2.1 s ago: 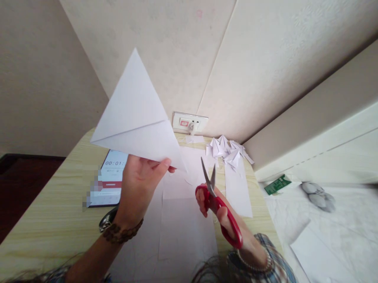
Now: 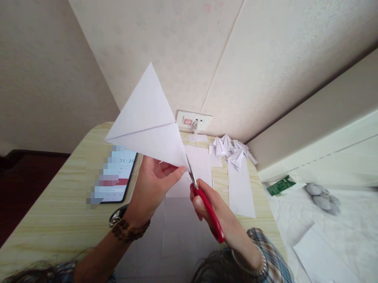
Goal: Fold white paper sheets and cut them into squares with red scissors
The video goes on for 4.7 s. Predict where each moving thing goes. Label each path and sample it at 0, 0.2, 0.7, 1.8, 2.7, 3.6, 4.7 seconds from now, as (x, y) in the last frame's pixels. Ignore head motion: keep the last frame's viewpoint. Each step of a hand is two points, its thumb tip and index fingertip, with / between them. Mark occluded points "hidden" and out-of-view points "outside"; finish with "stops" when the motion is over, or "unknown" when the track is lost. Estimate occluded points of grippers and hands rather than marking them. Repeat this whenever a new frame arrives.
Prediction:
folded white paper triangle: (149, 126) (147, 128) (150, 130) (148, 132) (145, 134) (146, 134) (156, 142)
left hand: (188, 167)/(173, 149) (188, 167)/(174, 152) (187, 166)/(176, 151) (185, 164)/(176, 157) (179, 157)/(171, 147) (181, 160)/(175, 150) (179, 162)/(173, 155)
right hand: (193, 194)/(197, 203) (195, 193)/(195, 204) (195, 194)/(197, 206) (193, 196)/(195, 205) (188, 204)/(196, 207) (192, 199)/(195, 209) (193, 202)/(195, 211)

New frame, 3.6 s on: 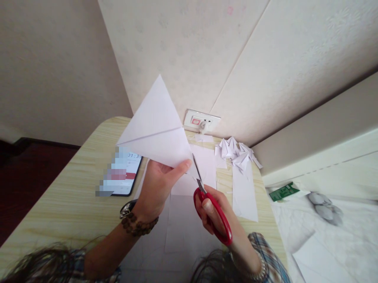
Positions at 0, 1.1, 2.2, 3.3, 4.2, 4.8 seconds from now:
folded white paper triangle: (160, 130) (168, 139) (171, 144) (175, 146) (194, 159) (207, 166)
red-handled scissors: (206, 197) (208, 198) (209, 197) (214, 191) (215, 187) (216, 186)
left hand: (193, 158)/(186, 148) (190, 161)/(183, 153) (194, 163)/(187, 154) (198, 167)/(192, 157) (201, 184)/(208, 183) (205, 189)/(207, 199)
right hand: (203, 197)/(202, 208) (203, 200)/(202, 209) (205, 196)/(205, 207) (211, 190)/(208, 203) (217, 188)/(213, 181) (217, 177)/(215, 186)

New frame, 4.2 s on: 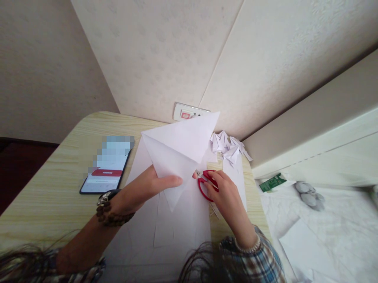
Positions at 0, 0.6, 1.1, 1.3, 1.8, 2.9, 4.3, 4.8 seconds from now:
folded white paper triangle: (178, 153) (193, 160) (217, 143) (219, 143) (218, 147) (183, 159) (200, 161) (193, 156)
left hand: (186, 177)/(194, 176) (191, 183)/(194, 192) (191, 164)/(192, 165) (186, 156)/(187, 162) (177, 154)/(178, 145) (168, 145)/(166, 146) (171, 153)/(179, 151) (167, 146)/(165, 155)
right hand: (207, 182)/(203, 175) (203, 170)/(202, 179) (216, 155)/(213, 162) (215, 153)/(213, 161) (209, 159)/(206, 166) (186, 172)/(190, 179) (217, 159)/(214, 172) (226, 160)/(204, 159)

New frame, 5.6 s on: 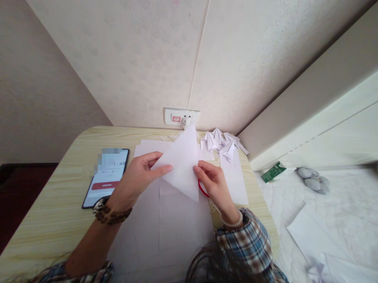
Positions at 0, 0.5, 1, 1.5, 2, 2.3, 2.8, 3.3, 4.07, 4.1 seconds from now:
folded white paper triangle: (182, 164) (174, 182) (168, 178) (169, 176) (161, 167) stops
red-handled scissors: (202, 186) (202, 186) (202, 176) (218, 167) (214, 182) (203, 181) stops
left hand: (179, 168)/(177, 159) (183, 180)/(181, 174) (180, 174)/(174, 168) (179, 171)/(177, 170) (179, 168)/(172, 155) (179, 173)/(175, 165) (177, 175)/(175, 166) (179, 174)/(175, 159) (181, 170)/(174, 158) (181, 170)/(174, 158)
right hand: (194, 167)/(190, 174) (188, 179)/(182, 185) (206, 182)/(204, 176) (217, 174)/(220, 167) (200, 193)/(215, 176) (193, 192)/(206, 176) (193, 190)/(205, 177) (192, 190)/(205, 177) (192, 191)/(209, 179) (192, 191)/(209, 179)

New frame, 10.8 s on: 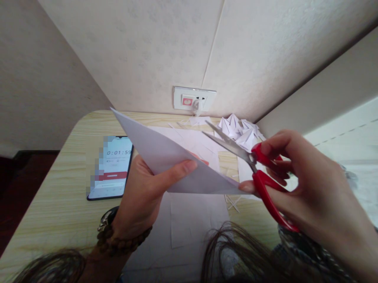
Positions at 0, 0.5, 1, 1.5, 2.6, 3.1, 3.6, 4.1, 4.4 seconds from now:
folded white paper triangle: (169, 160) (176, 159) (179, 159) (175, 150) (197, 152) (197, 152) (197, 152) (199, 166) (190, 171)
red-handled scissors: (256, 165) (254, 172) (258, 158) (225, 178) (229, 183) stops
left hand: (200, 159)/(193, 154) (198, 153)/(194, 150) (194, 153)/(192, 148) (184, 151)/(178, 135) (170, 146)/(143, 102) (174, 139)/(171, 131) (173, 139)/(169, 130) (206, 178)/(205, 162) (211, 176)/(202, 163)
right hand: (232, 178)/(260, 164) (236, 182)/(259, 169) (242, 162)/(259, 156) (222, 174)/(222, 163) (218, 146)/(220, 158) (226, 147)/(222, 171) (220, 155)/(217, 169) (223, 161)/(222, 171) (218, 167)/(219, 174)

